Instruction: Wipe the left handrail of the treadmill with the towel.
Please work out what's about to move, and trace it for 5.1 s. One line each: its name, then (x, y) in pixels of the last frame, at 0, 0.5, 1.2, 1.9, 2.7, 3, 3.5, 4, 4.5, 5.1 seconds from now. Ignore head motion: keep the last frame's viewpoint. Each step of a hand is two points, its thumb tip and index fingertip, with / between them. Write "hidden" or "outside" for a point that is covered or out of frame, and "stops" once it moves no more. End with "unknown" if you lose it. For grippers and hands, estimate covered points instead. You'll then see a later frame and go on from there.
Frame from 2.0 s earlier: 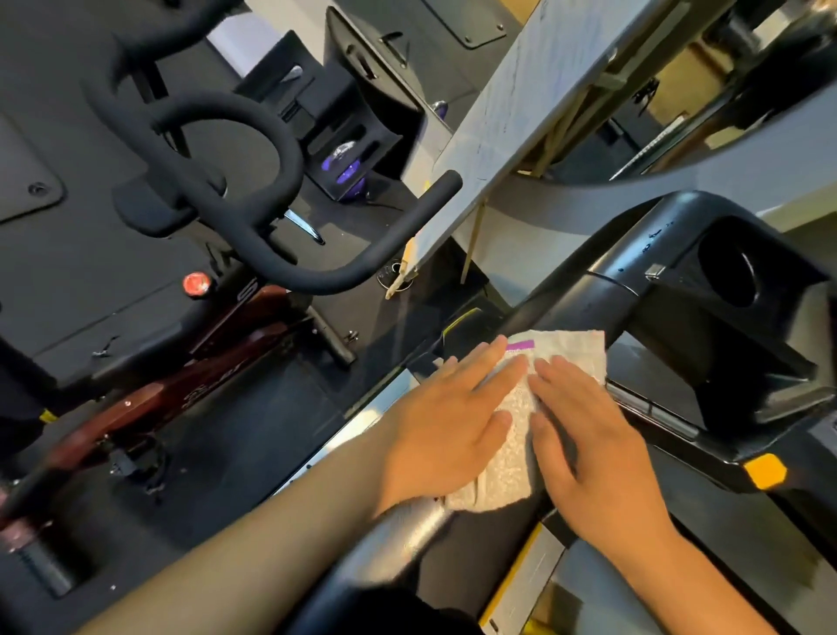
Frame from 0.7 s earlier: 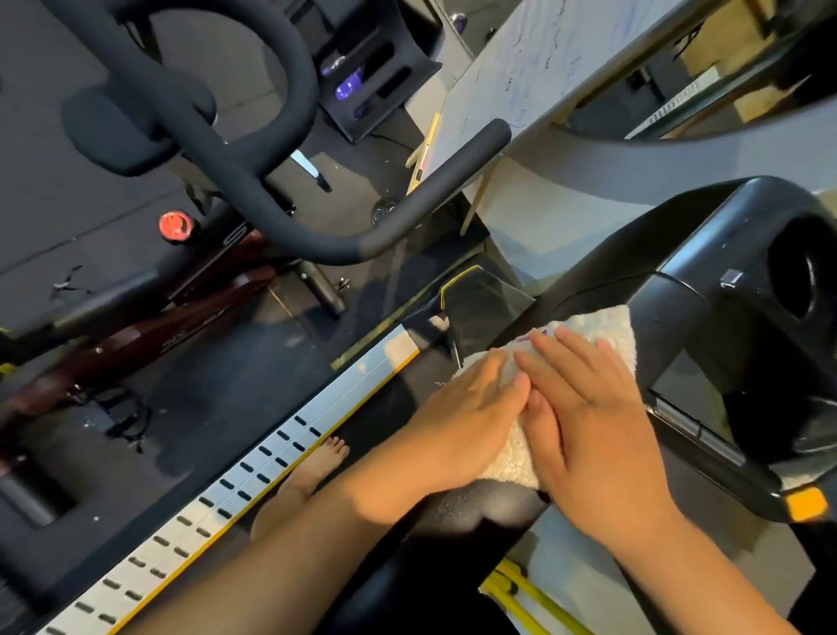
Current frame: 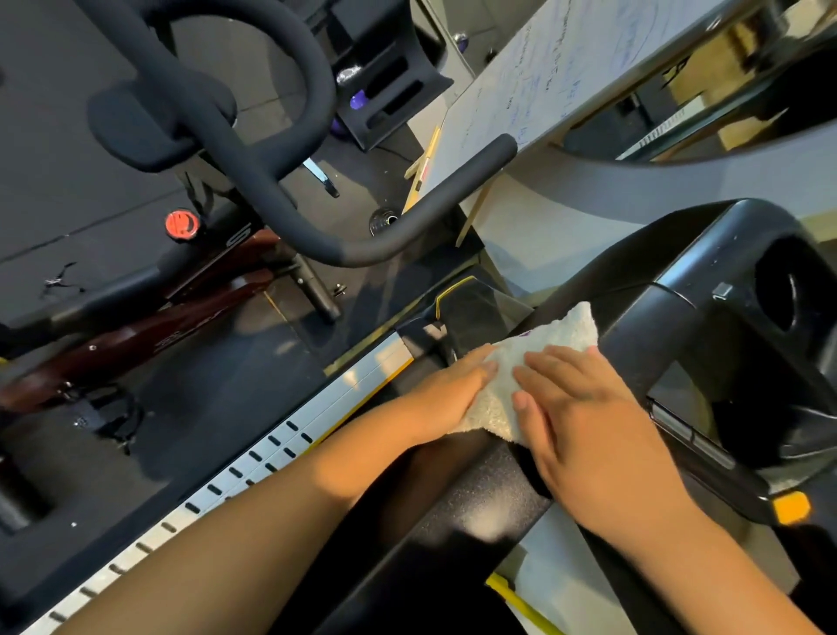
white towel with purple tag: (523, 373) (500, 372) (616, 392) (635, 363) (536, 362) (606, 340) (641, 321) (674, 306) (550, 340) (660, 340)
left hand: (510, 360)/(514, 346) (467, 376)/(483, 374) (606, 384)/(594, 319) (621, 343)/(607, 309) (493, 345)/(487, 336) (580, 316)/(585, 300) (683, 357)/(677, 286) (661, 307)/(671, 254) (519, 372)/(534, 364) (647, 337)/(643, 282)
right hand: (522, 396)/(513, 377) (491, 381)/(496, 398) (604, 477)/(616, 411) (632, 427)/(632, 368) (541, 421)/(539, 380) (625, 390)/(605, 340) (688, 365)/(681, 333) (658, 352)/(654, 297) (514, 392)/(512, 380) (660, 391)/(653, 348)

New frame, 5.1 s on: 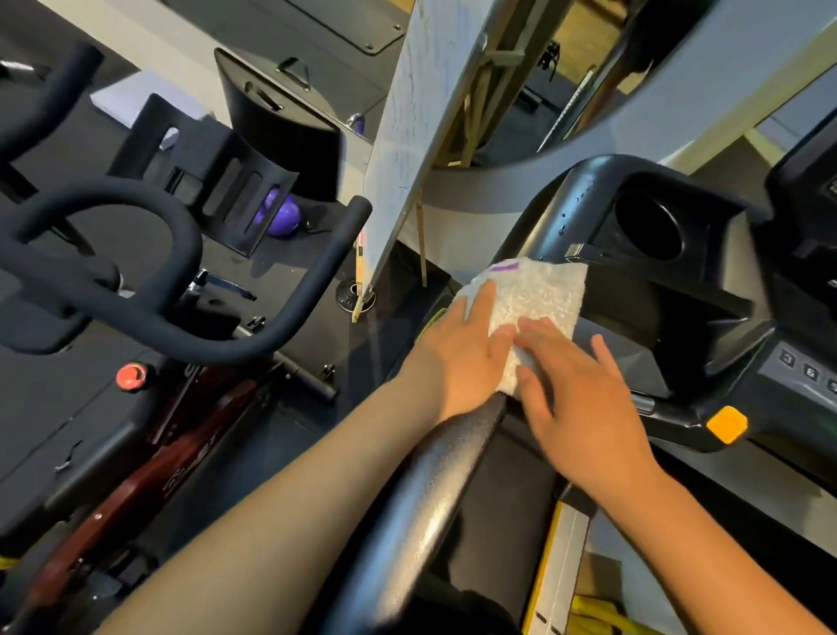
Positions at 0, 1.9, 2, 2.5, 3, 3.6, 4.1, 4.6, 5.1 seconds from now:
white towel with purple tag: (517, 321) (459, 388) (484, 382) (489, 389) (446, 349) (512, 367) (539, 344) (509, 340) (499, 335)
right hand: (526, 368)/(512, 330) (430, 471)/(427, 438) (472, 451)/(461, 424) (483, 452)/(476, 427) (457, 376)/(447, 356) (539, 407)/(525, 399) (550, 378)/(530, 345) (517, 350)/(493, 315) (431, 331)/(433, 335)

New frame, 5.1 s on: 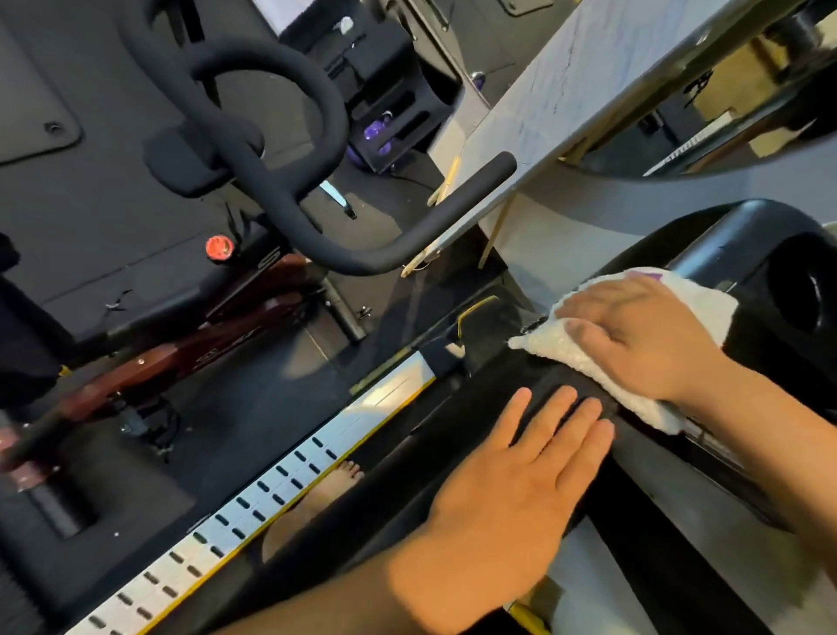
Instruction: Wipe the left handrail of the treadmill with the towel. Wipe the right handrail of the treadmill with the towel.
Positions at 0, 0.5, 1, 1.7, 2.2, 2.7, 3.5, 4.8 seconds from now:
white towel with purple tag: (634, 340) (584, 344) (574, 368) (646, 337) (683, 295) (712, 283) (729, 239) (774, 216)
left hand: (558, 486)/(599, 407) (539, 483)/(564, 417) (520, 467)/(550, 454) (564, 446)/(570, 361) (619, 399)/(651, 335) (742, 370)/(712, 299) (789, 344)/(704, 298) (788, 244)/(799, 201)
right hand: (568, 311)/(553, 316) (500, 333)/(503, 338) (536, 355)/(513, 352) (643, 326)/(600, 296) (713, 260)/(682, 260) (723, 264)/(693, 253) (754, 257)/(729, 231) (788, 208)/(779, 196)

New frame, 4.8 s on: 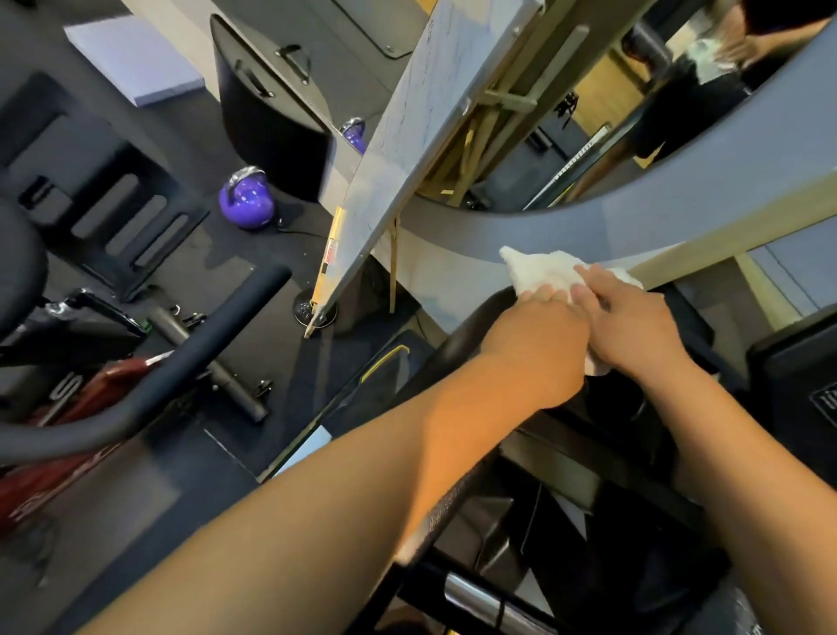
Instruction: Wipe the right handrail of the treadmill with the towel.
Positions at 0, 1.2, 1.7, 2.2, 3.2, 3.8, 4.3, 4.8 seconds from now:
white towel with purple tag: (565, 299) (461, 395) (481, 382) (467, 365) (478, 344) (446, 351) (457, 351) (516, 313)
left hand: (573, 339)/(580, 284) (488, 423)/(476, 363) (491, 389)/(493, 320) (483, 355)/(461, 332) (506, 347)/(485, 307) (453, 347)/(462, 331) (467, 370)/(479, 318) (499, 326)/(512, 283)
right hand: (578, 287)/(575, 268) (485, 368)/(448, 359) (516, 401)/(509, 365) (485, 357)/(491, 334) (499, 321)/(502, 316) (434, 364)/(431, 337) (481, 361)/(474, 332) (516, 323)/(505, 297)

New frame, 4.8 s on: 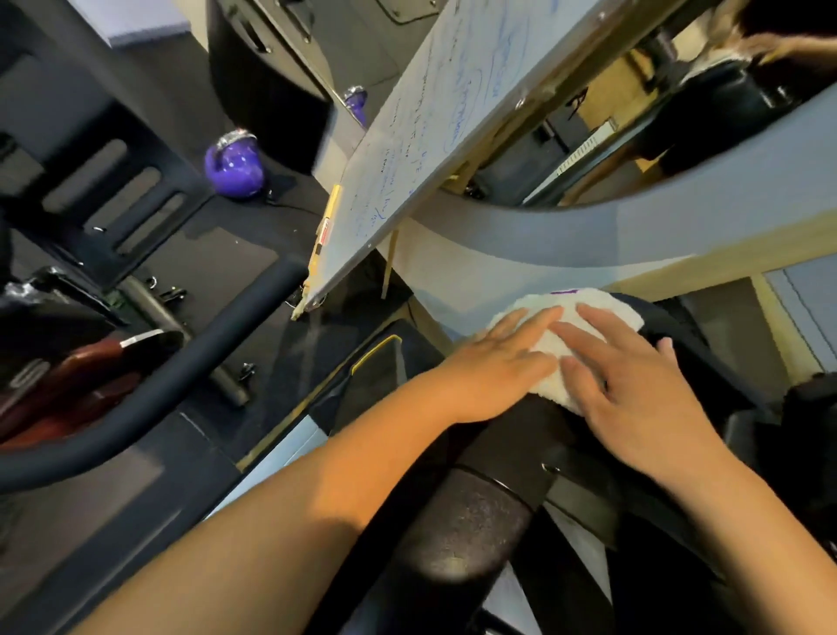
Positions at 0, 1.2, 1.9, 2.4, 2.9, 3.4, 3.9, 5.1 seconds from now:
white towel with purple tag: (565, 340) (610, 304) (692, 343) (673, 329) (704, 348) (711, 348) (688, 344) (670, 440)
left hand: (545, 352)/(559, 304) (613, 284)/(616, 311) (691, 355)/(717, 317) (656, 350)/(710, 311) (689, 401)/(733, 362) (666, 373)/(711, 326) (659, 364)/(680, 328) (670, 415)/(658, 366)
right hand: (569, 354)/(551, 320) (634, 281)/(619, 282) (683, 386)/(700, 362) (705, 331)/(689, 326) (740, 351)/(731, 349) (706, 353)/(705, 316) (672, 378)/(690, 315) (639, 484)/(618, 426)

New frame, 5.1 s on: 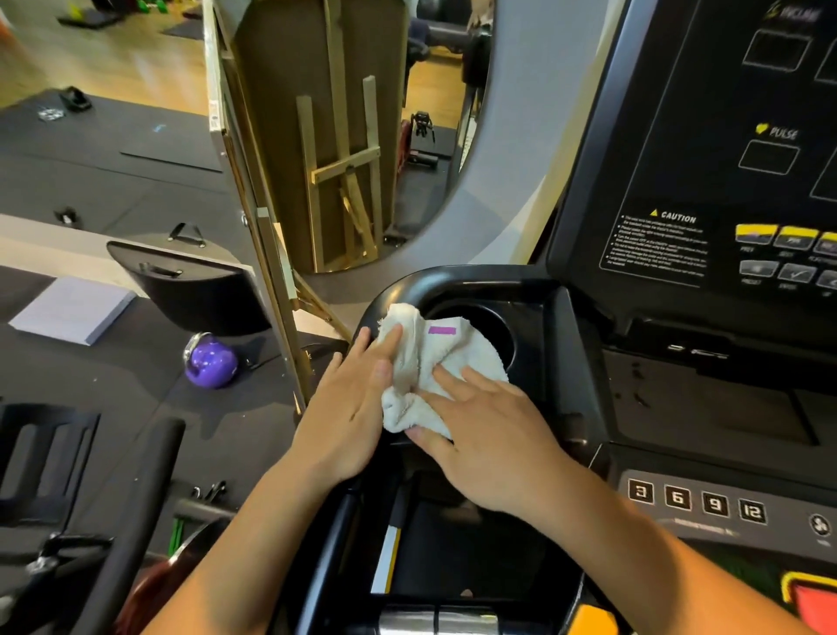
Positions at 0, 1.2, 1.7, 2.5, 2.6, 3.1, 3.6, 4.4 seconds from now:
white towel with purple tag: (435, 369) (456, 375) (495, 404) (443, 399) (439, 400) (427, 405) (489, 389) (455, 327)
left hand: (384, 360)/(400, 323) (376, 362)/(385, 322) (371, 368)/(379, 330) (382, 365)/(382, 333) (374, 360)/(380, 332) (380, 353)/(400, 333) (395, 381)/(384, 335) (396, 378)/(383, 329)
right hand: (407, 420)/(408, 384) (415, 420)/(432, 400) (505, 486)/(496, 421) (401, 451)/(407, 409) (407, 445)/(407, 404) (395, 471)/(395, 439) (496, 422)/(501, 408) (476, 367)/(453, 368)

